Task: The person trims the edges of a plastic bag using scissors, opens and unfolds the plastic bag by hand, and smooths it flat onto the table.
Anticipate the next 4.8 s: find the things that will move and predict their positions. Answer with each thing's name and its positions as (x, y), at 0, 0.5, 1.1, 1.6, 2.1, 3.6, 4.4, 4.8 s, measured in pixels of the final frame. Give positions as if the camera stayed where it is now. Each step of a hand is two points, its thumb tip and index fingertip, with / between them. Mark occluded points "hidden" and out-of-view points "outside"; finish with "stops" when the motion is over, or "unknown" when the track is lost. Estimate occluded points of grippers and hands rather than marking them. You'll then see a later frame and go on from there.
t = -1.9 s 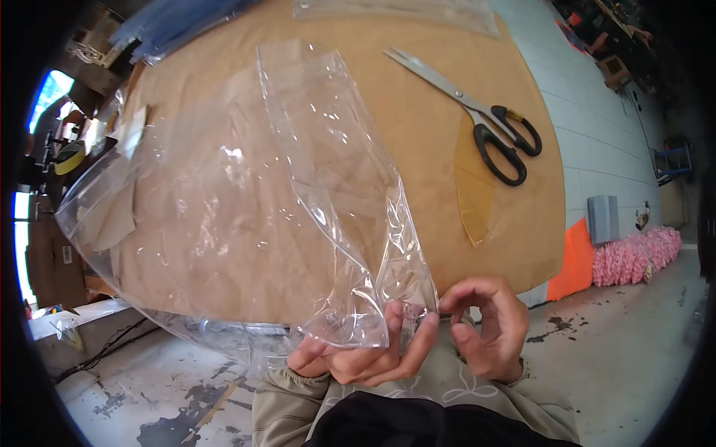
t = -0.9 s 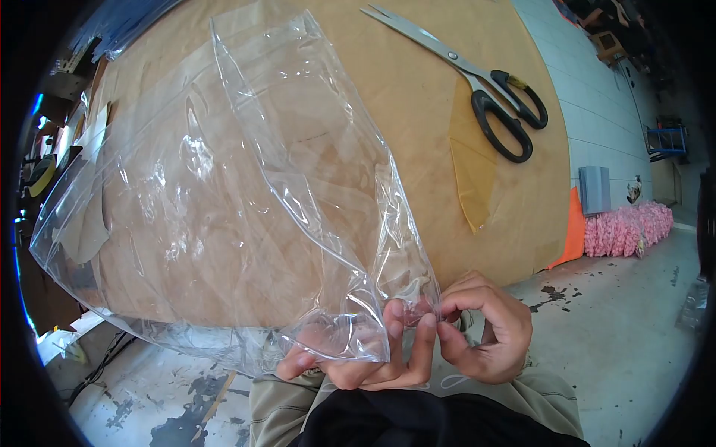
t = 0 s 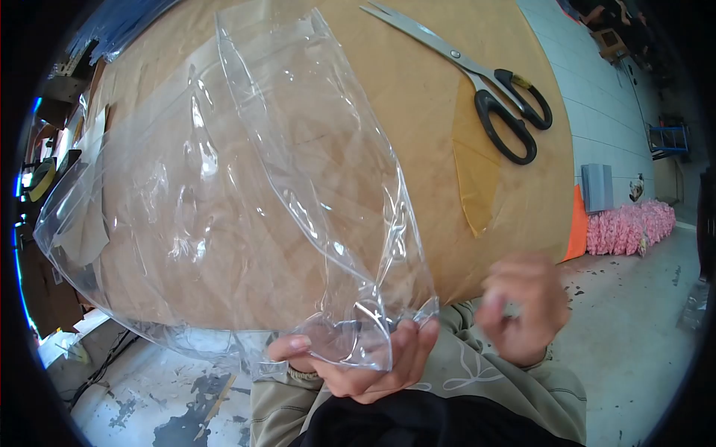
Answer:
clear plastic bag: (241, 192) (244, 192) (231, 193) (228, 205) (224, 222) (246, 218) stops
black-handled scissors: (474, 69) (474, 69) (474, 69) (474, 69) (529, 183) (478, 326) (476, 319) (504, 311)
left hand: (423, 341)/(414, 327) (422, 330)/(428, 325) (419, 331)/(436, 320) (425, 321)/(445, 305) (429, 295)/(455, 300) (451, 278)/(466, 283) (446, 280)/(463, 280) (454, 278)/(461, 281)
right hand: (473, 293)/(484, 289) (443, 320)/(455, 307) (447, 309)/(455, 302) (524, 157)/(528, 115) (524, 294)/(539, 207) (455, 384)/(470, 353) (451, 376)/(467, 349) (476, 360)/(494, 331)

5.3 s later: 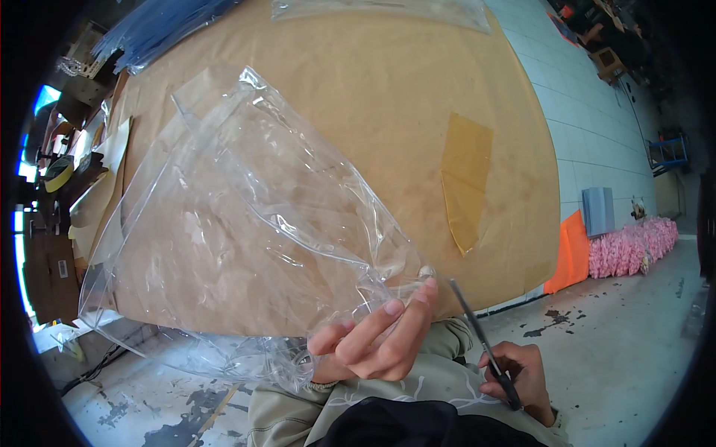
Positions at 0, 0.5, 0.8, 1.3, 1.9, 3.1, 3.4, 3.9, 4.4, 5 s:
clear plastic bag: (244, 235) (242, 237) (241, 237) (243, 235) (215, 244) (214, 236) (233, 230) (243, 217) (235, 228) (248, 229)
black-handled scissors: (483, 341) (474, 337) (472, 327) (472, 325) (498, 211) (454, 176) stops
left hand: (418, 294)/(428, 293) (420, 288)/(430, 293) (421, 292)/(431, 292) (424, 287)/(436, 294) (383, 311)/(398, 310) (377, 324)/(387, 320) (380, 341)/(395, 333) (375, 364)/(394, 353) (364, 370)/(376, 379) (385, 364)/(393, 366)
right hand: (474, 391)/(482, 363) (462, 387)/(471, 360) (462, 376)/(471, 350) (461, 372)/(473, 347) (506, 269)/(525, 238) (406, 288)/(408, 283) (432, 114)/(428, 107) outside outside (375, 84)/(385, 89)

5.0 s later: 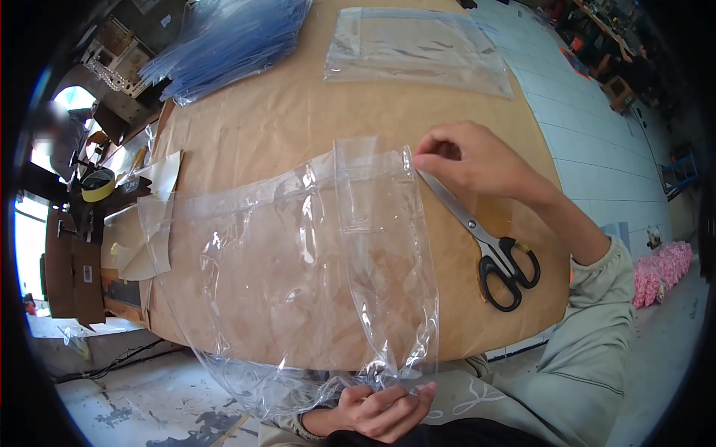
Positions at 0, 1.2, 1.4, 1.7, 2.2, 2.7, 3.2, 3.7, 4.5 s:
clear plastic bag: (304, 274) (317, 299) (321, 290) (334, 272) (401, 232) (421, 230) (380, 244) (365, 261) (463, 261)
small stack of flat clear plastic bags: (416, 49) (416, 49) (416, 49) (416, 49) (416, 49) (469, 41) (405, 21) (419, 40) (419, 40)
left hand: (417, 392)/(425, 392) (422, 397)/(450, 390) (425, 393)/(457, 381) (445, 380)/(482, 374) (298, 362)/(313, 359) (341, 351)/(343, 330) (256, 306)/(257, 313) (314, 332)/(322, 330) (483, 366)/(489, 359)
right hand: (421, 160)/(427, 161) (414, 237)/(403, 189) (408, 213)/(405, 177) (441, 136)/(446, 150) (537, 352)/(532, 363) (507, 92)/(500, 58) (412, 19)/(404, 16) (564, 318)/(559, 307) (348, 234)/(327, 194)

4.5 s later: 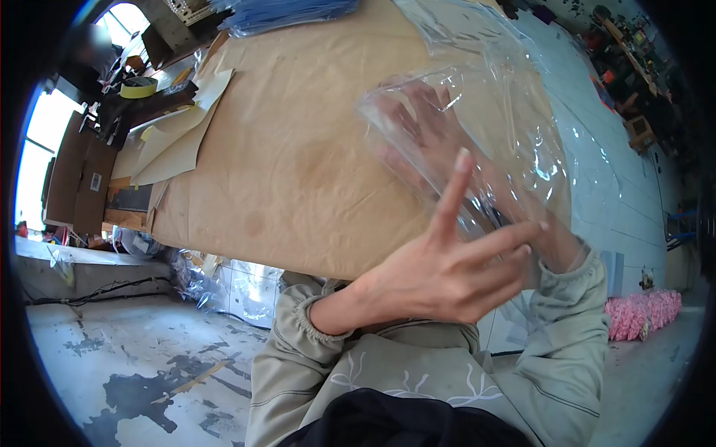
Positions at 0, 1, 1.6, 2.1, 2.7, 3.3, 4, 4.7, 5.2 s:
clear plastic bag: (487, 168) (479, 148) (470, 120) (470, 120) (474, 133) (487, 149) (489, 135) (444, 131) (414, 98)
left hand: (499, 276)/(505, 270) (397, 227)/(409, 170) (365, 111)/(357, 69) (366, 95)/(356, 66) (338, 89)/(352, 75) (373, 104)/(366, 58) (373, 91)/(372, 65) (343, 63)/(330, 38) (325, 67)/(330, 48)
right hand: (387, 146)/(379, 105) (398, 113)/(385, 94) (387, 116)/(375, 78) (390, 125)/(365, 85) (385, 126)/(358, 84) (425, 195)/(398, 154) (421, 185)/(383, 98) (376, 16)/outside (355, 20)/(344, 24)

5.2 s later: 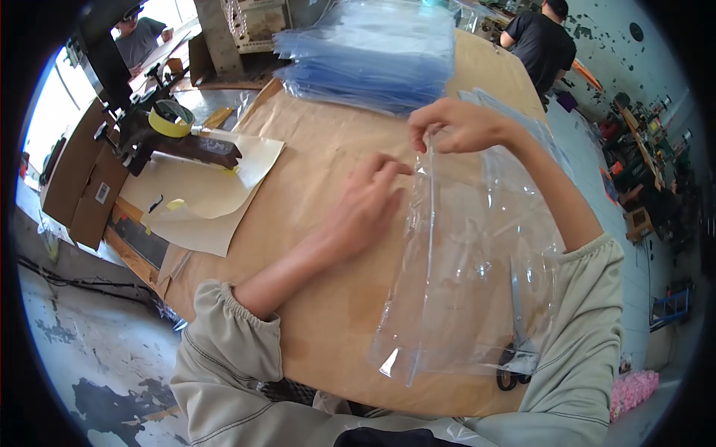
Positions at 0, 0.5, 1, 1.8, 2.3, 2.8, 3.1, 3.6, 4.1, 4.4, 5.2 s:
clear plastic bag: (475, 263) (480, 258) (475, 281) (472, 280) (460, 293) (461, 293) (460, 293) (457, 295) (461, 290) (454, 293) (454, 292)
left hand: (397, 199)/(407, 176) (420, 234)/(428, 203) (423, 171)/(425, 175) (430, 313)/(405, 263) (413, 367)/(391, 305) (399, 383)/(414, 359) (410, 382)/(408, 341) (411, 373)/(428, 320) (447, 355)/(441, 295) unknown
right hand: (440, 149)/(426, 147) (451, 151)/(454, 156) (462, 158)/(453, 164) (414, 156)/(416, 170) (407, 175)/(428, 177) (414, 184)/(418, 186) (416, 186)/(416, 186) (414, 192)/(410, 188) (409, 190)/(413, 181) (406, 189)/(410, 178) (409, 175)/(413, 177)

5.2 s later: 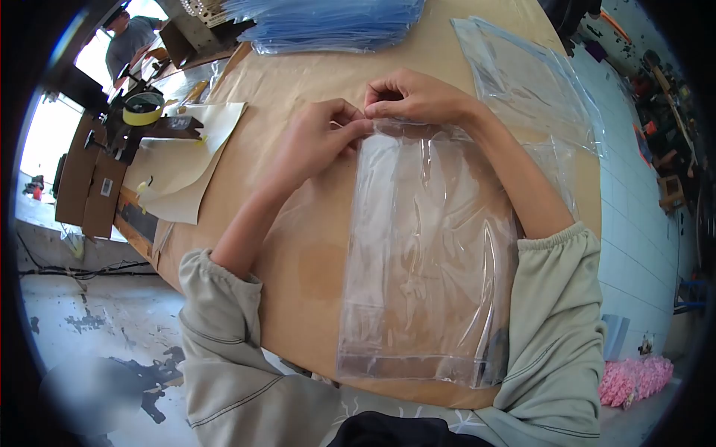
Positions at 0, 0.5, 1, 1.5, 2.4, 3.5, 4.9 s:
clear plastic bag: (436, 255) (432, 245) (433, 249) (431, 248) (432, 249) (432, 249) (433, 317)
left hand: (366, 125)/(360, 128) (357, 116)/(361, 123) (362, 121)/(354, 123) (349, 120)/(339, 124) (365, 117)/(362, 99) (364, 117)/(357, 113) (257, 186)/(250, 162)
right hand: (370, 113)/(378, 115) (371, 117)/(379, 117) (370, 120)/(376, 119) (370, 118)/(375, 115) (368, 115)/(370, 115) (366, 116)/(366, 115) (530, 195)/(535, 149)

